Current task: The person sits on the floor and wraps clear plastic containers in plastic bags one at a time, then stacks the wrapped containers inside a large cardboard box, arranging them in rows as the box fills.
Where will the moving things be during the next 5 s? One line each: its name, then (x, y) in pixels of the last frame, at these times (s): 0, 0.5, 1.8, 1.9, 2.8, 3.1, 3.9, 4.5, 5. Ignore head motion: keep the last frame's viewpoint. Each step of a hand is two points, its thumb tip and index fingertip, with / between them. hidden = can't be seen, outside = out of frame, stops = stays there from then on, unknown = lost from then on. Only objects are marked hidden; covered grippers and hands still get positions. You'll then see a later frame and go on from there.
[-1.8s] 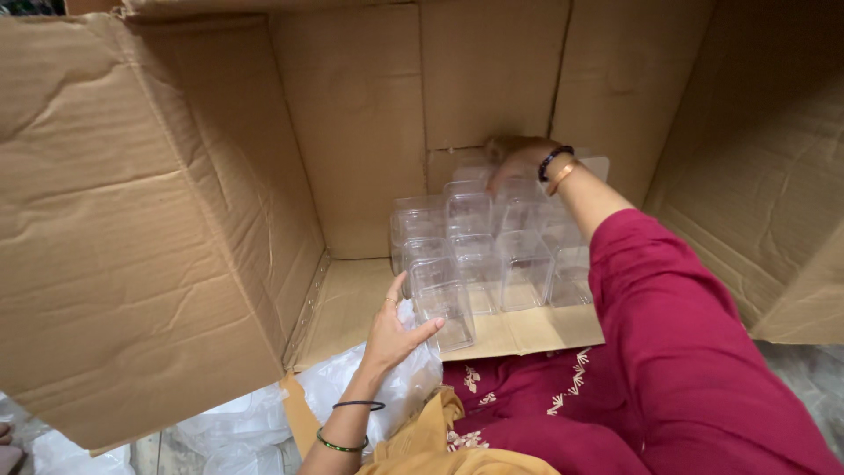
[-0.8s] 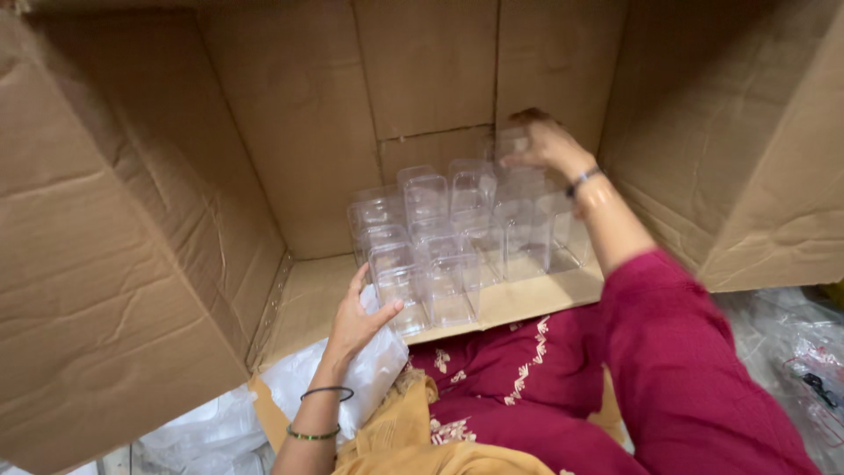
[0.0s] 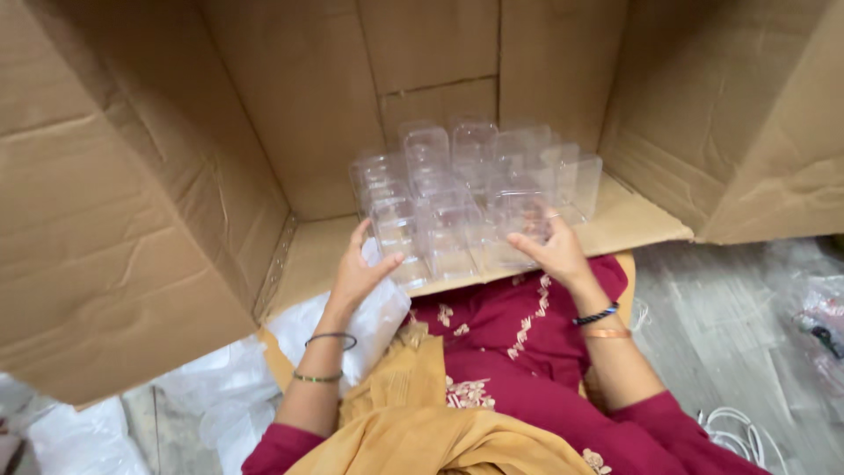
clear plastic container: (398, 243) (395, 251) (395, 251) (395, 251) (374, 353) (380, 401) (230, 373) hidden hidden
thin plastic bag: (356, 323) (389, 326) (390, 307) (401, 271) (380, 349) (388, 382) (247, 361) (225, 375) (225, 375)
thin plastic bag: hidden hidden hidden hidden hidden hidden hidden (345, 381) (391, 367)
left hand: (401, 258)/(369, 219) (355, 256)/(361, 242) (362, 252)/(365, 243) (368, 211)/(372, 206) (352, 277)/(379, 278) (334, 378)/(356, 361) (232, 335)/(211, 366) (335, 303)/(330, 298) (392, 282)/(390, 298)
right hand: (511, 235)/(533, 195) (421, 298)/(422, 241) (433, 236)/(433, 230) (427, 210)/(430, 206) (399, 276)/(405, 291) (353, 310)/(369, 307) (366, 322)/(363, 304) (368, 298)/(366, 287) (414, 273)/(413, 280)

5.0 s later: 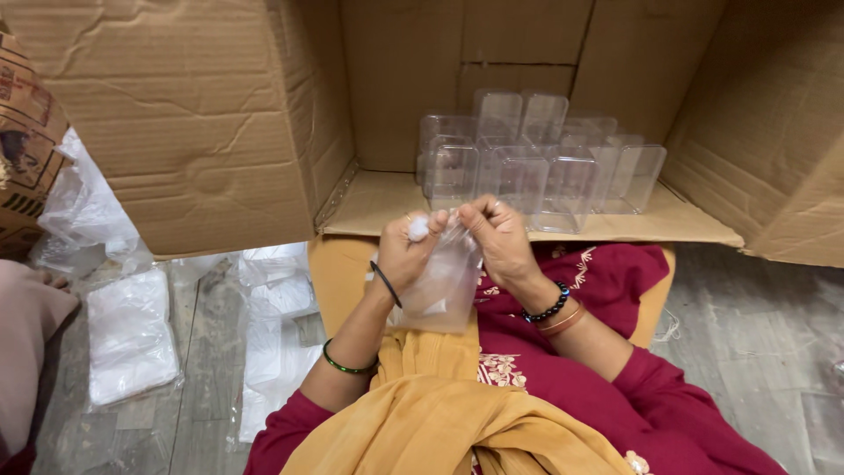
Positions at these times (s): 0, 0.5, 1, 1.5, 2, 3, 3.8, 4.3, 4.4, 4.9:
clear plastic container: (517, 182) (517, 182) (495, 213) (460, 266) (254, 348) hidden hidden hidden hidden hidden
clear plastic container: (567, 190) (567, 190) (567, 190) (567, 190) (571, 184) (513, 178) (513, 178) (513, 178) (513, 178) (494, 214)
thin plastic bag: (435, 274) (461, 250) (470, 248) (445, 277) (253, 359) (269, 275) stops
thin plastic bag: hidden hidden hidden hidden hidden (442, 243) (468, 279) (462, 255) (471, 235) (474, 237)
left hand: (443, 217)/(437, 235) (465, 193)/(468, 189) (470, 181)/(473, 188) (446, 219)/(467, 233) (216, 312)/(252, 311) (437, 199)/(437, 184) (465, 228)/(478, 237) (461, 214)/(467, 207) (482, 174)/(481, 170) (472, 180)/(486, 183)
right hand: (467, 210)/(464, 217) (536, 200)/(537, 189) (520, 194)/(515, 209) (493, 205)/(492, 217) (514, 197)/(552, 161) (461, 201)/(456, 192) (511, 212)/(504, 224) (543, 211)/(537, 201) (540, 165)/(540, 167) (514, 188)/(502, 184)

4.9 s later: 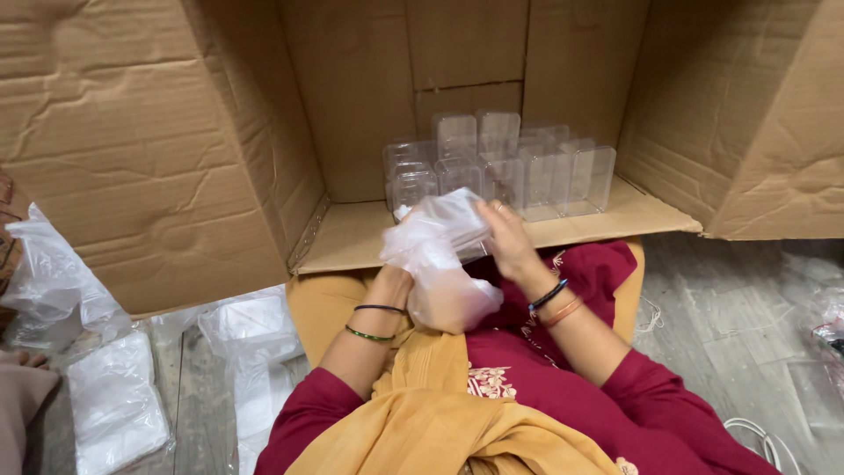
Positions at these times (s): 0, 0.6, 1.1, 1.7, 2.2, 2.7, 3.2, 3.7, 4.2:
clear plastic container: (455, 235) (316, 364) (250, 347) hidden hidden hidden hidden hidden hidden
clear plastic container: (414, 191) (414, 191) (413, 202) (453, 194) (469, 192) (469, 192) (469, 192) (469, 192) (443, 243)
thin plastic bag: (442, 259) (315, 368) (251, 347) (246, 320) stops
thin plastic bag: hidden hidden hidden (298, 355) (406, 283) (428, 276) (443, 287) (455, 248) (434, 268)
left hand: (439, 201)/(453, 202) (276, 341)/(303, 336) (214, 338)/(234, 351) (270, 307)/(279, 294) (420, 217)/(405, 232) (436, 221)/(428, 229) (446, 230)/(446, 250) (445, 187)/(446, 181) (418, 222)/(433, 219)
right hand: (478, 205)/(467, 202) (388, 250)/(397, 238) (415, 199)/(415, 157) (453, 205)/(459, 163) (446, 221)/(441, 206) (450, 217)/(449, 217) (474, 227)/(474, 234) (509, 194)/(506, 195) (466, 209)/(462, 216)

